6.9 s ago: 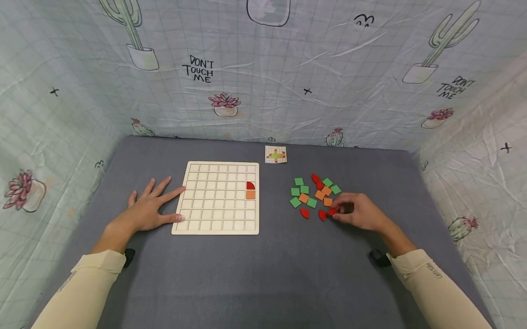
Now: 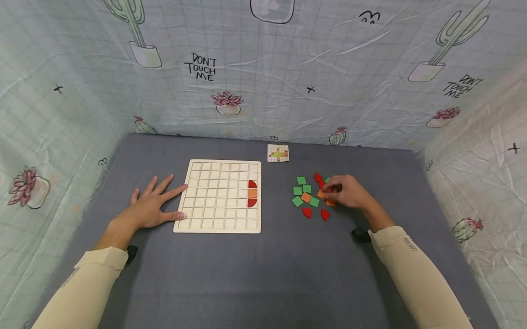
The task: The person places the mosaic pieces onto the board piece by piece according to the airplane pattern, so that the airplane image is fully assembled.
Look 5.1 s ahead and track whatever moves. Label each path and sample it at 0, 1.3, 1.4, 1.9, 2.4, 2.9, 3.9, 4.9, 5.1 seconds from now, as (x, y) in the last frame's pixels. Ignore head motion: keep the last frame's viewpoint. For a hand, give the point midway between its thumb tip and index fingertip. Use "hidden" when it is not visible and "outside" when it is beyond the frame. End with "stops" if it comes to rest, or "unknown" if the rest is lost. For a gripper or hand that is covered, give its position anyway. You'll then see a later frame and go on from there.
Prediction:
orange square tile: (321, 194) (317, 192) (316, 192) (306, 192) (295, 192) (286, 193) (272, 194) (260, 195) (258, 194)
right hand: (321, 195) (319, 196) (317, 196) (307, 198) (296, 198) (287, 197) (272, 197) (261, 197) (258, 198)

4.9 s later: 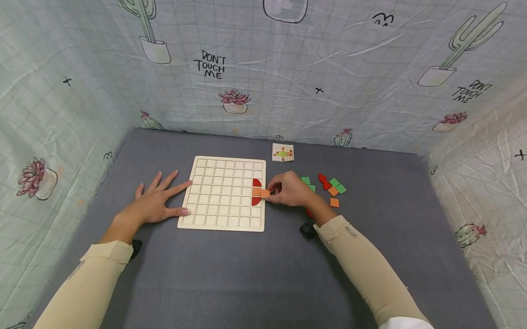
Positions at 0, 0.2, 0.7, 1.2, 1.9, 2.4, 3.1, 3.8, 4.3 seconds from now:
orange square tile: (265, 194) (263, 194) (259, 192) (253, 191) (249, 190) stops
right hand: (265, 196) (262, 197) (258, 195) (252, 194) (248, 193) (246, 194) (245, 192) (259, 185) (294, 184)

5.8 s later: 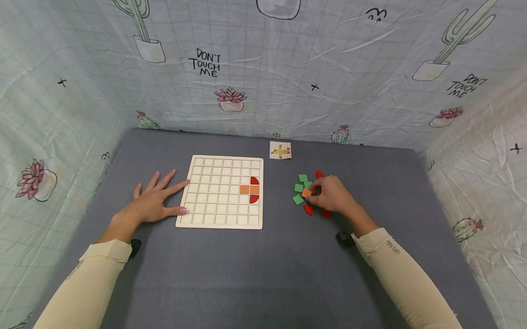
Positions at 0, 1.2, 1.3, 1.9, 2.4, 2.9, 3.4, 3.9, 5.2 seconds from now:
orange square tile: (306, 193) (285, 196) (283, 196) (273, 197) (267, 198) (261, 198) (254, 197) (247, 198) (244, 198)
right hand: (307, 198) (285, 201) (284, 201) (273, 201) (266, 200) (260, 200) (254, 200) (247, 201) (245, 201)

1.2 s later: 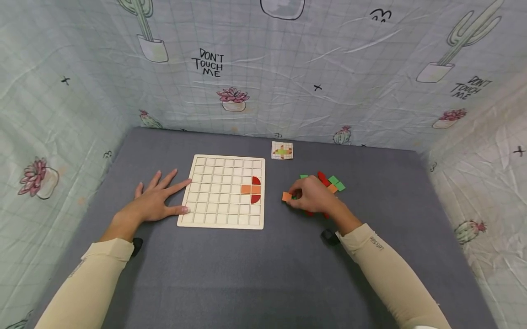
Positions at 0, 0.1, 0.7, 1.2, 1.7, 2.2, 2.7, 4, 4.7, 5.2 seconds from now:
orange square tile: (287, 196) (285, 196) (275, 197) (268, 198) (262, 198) (256, 198) (249, 198) stops
right hand: (287, 201) (285, 201) (274, 201) (267, 201) (261, 201) (255, 200) (249, 201) (246, 202) (250, 196) (281, 185)

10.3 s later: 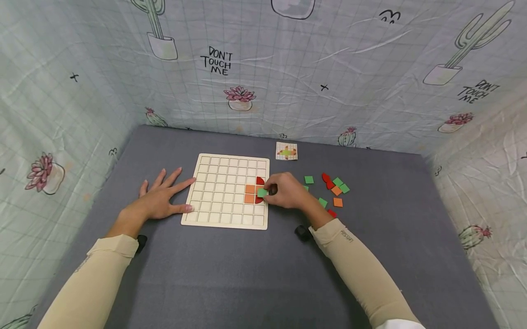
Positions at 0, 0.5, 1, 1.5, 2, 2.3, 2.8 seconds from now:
green square tile: (262, 193) (256, 190) (249, 188) (243, 188) stops
right hand: (262, 195) (256, 193) (249, 191) (244, 189) stops

